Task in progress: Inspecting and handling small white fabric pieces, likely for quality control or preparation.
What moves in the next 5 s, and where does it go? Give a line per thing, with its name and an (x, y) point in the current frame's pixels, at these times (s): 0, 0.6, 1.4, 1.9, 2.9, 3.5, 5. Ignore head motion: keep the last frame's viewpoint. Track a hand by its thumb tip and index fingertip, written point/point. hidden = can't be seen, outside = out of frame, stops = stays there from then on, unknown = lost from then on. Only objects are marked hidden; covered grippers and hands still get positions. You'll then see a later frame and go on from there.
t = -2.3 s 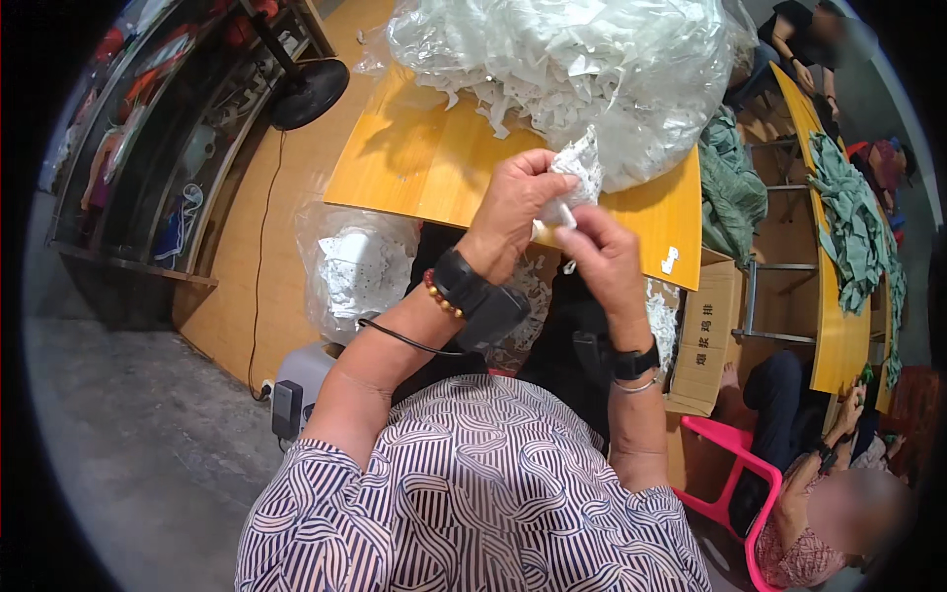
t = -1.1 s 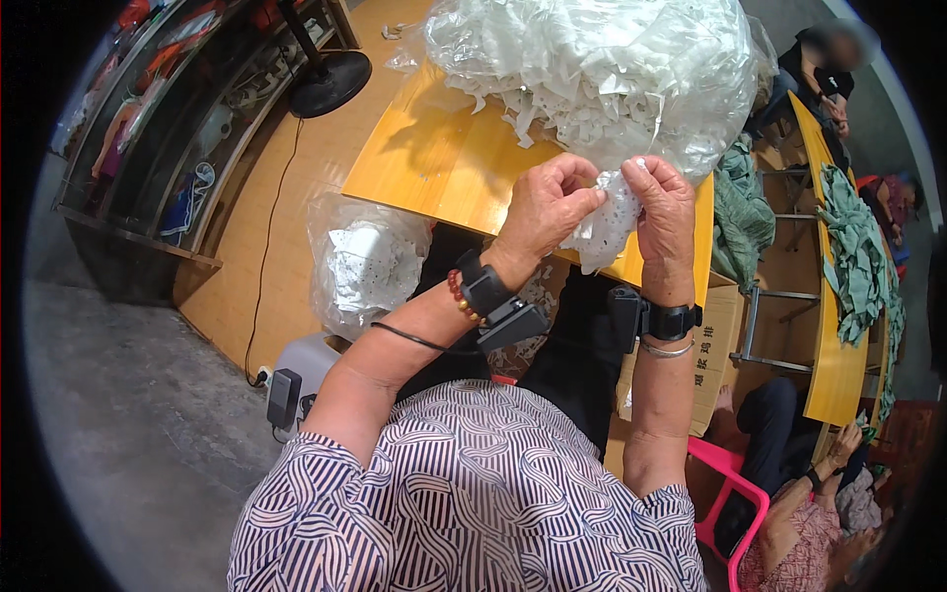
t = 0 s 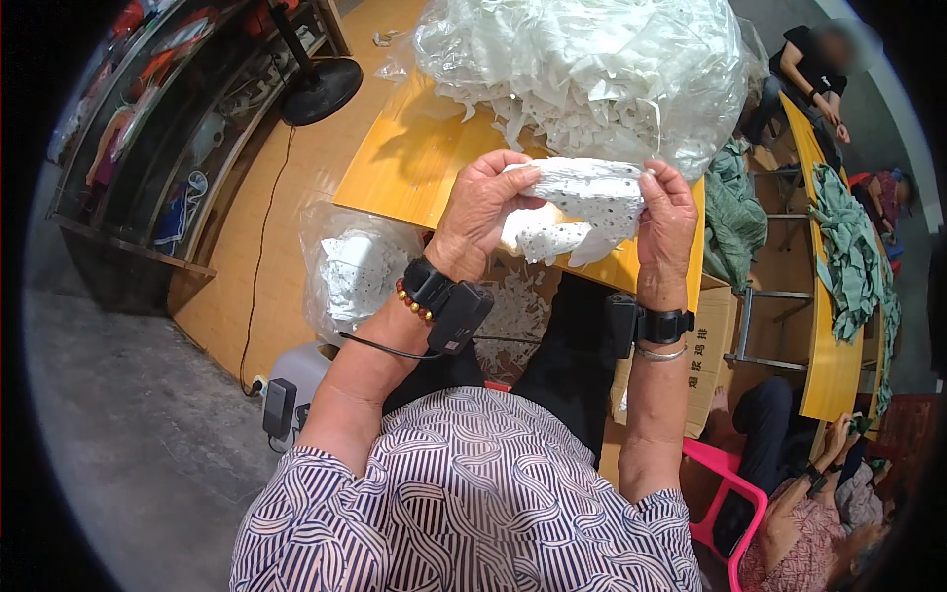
white eyelet fabric piece: (587, 189) (573, 184) (570, 187) (563, 180) (575, 182) (583, 196) (581, 202)
left hand: (532, 170)/(534, 166) (522, 167)/(520, 150) (519, 172)/(518, 157) (542, 157)/(545, 139) (592, 138)/(594, 117) (608, 172)/(608, 150) (614, 144)/(612, 142)
right hand: (648, 178)/(647, 165) (628, 168)/(621, 159) (631, 169)/(619, 170) (674, 167)/(667, 159) (629, 156)/(623, 155) (621, 161)/(617, 157) (659, 107)/(644, 112)

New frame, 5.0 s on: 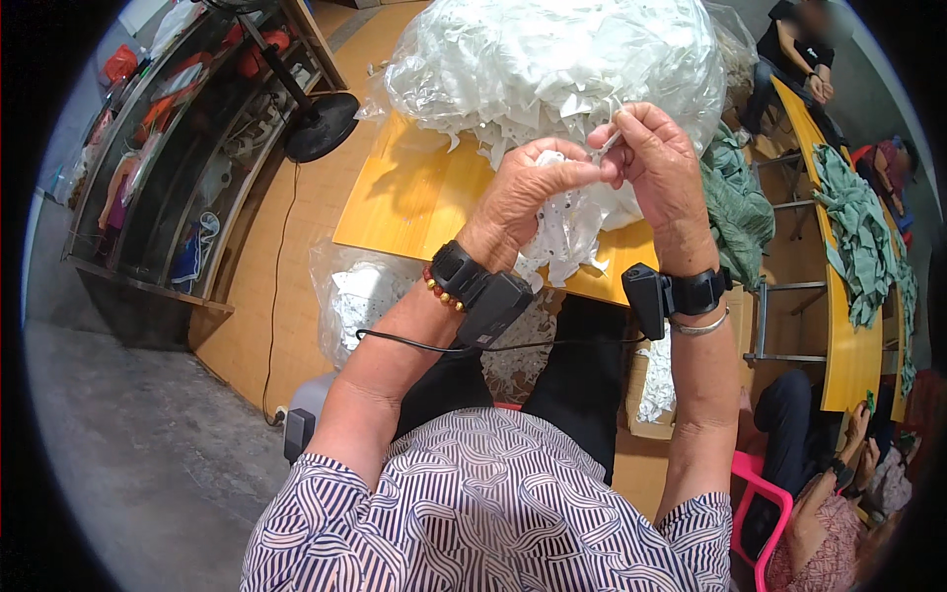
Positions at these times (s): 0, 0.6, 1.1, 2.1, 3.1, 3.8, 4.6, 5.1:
white eyelet fabric piece: (561, 222) (552, 220) (558, 228) (488, 262) (502, 305) (511, 317) (479, 377) (484, 374)
plain white ragged backing scrap: (574, 259) (574, 256) (569, 263) (545, 234) stops
left hand: (588, 159)/(587, 156) (564, 164)/(569, 162) (588, 182)/(593, 175) (435, 199)/(493, 202) (485, 285)/(488, 276) (459, 324)/(457, 291) (483, 345)/(498, 303) (502, 333)/(504, 329)
right hand: (628, 113)/(614, 121) (627, 141)/(619, 146) (593, 148)/(590, 162) (575, 252)/(583, 215) (540, 266)/(532, 263) (564, 283)/(557, 276) (500, 337)/(500, 334) (512, 325)/(512, 326)

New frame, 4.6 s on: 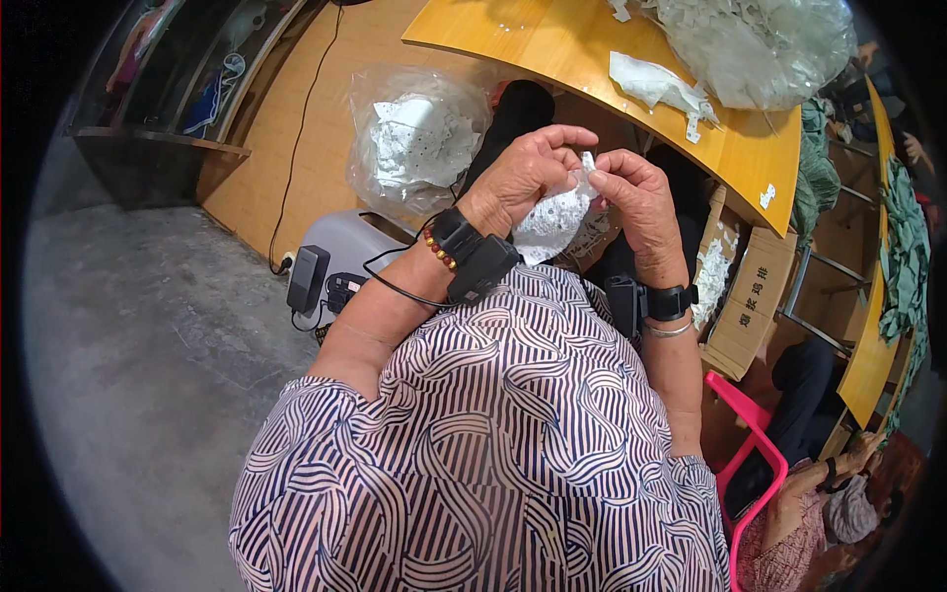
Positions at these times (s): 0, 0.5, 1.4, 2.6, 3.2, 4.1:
white eyelet fabric piece: (556, 219) (560, 218) (558, 215) (555, 221) (557, 226) (574, 207)
left hand: (572, 181)/(592, 143) (594, 175)/(594, 172) (586, 173)/(587, 170) (588, 188)/(589, 185) (593, 190)/(601, 191) (597, 159)/(599, 167)
right hand: (596, 176)/(594, 174) (607, 169)/(605, 171) (602, 175)/(601, 158) (621, 176)/(622, 149) (605, 171)/(598, 177) (602, 174)/(609, 176)

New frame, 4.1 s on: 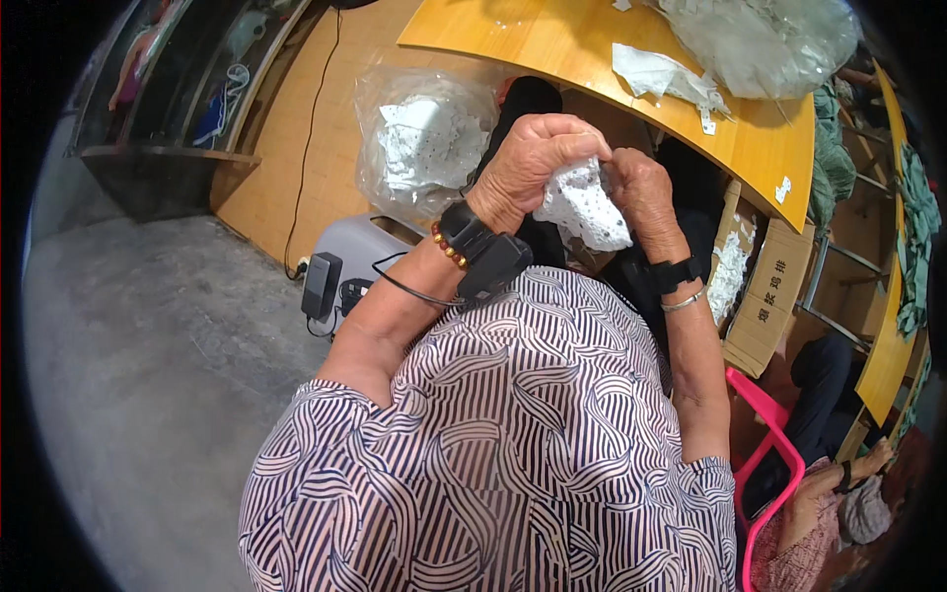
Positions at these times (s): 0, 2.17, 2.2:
white eyelet fabric piece: (583, 204) (519, 140) (503, 135)
left hand: (602, 155)/(604, 164) (509, 141)/(513, 116) (495, 133)/(499, 109)

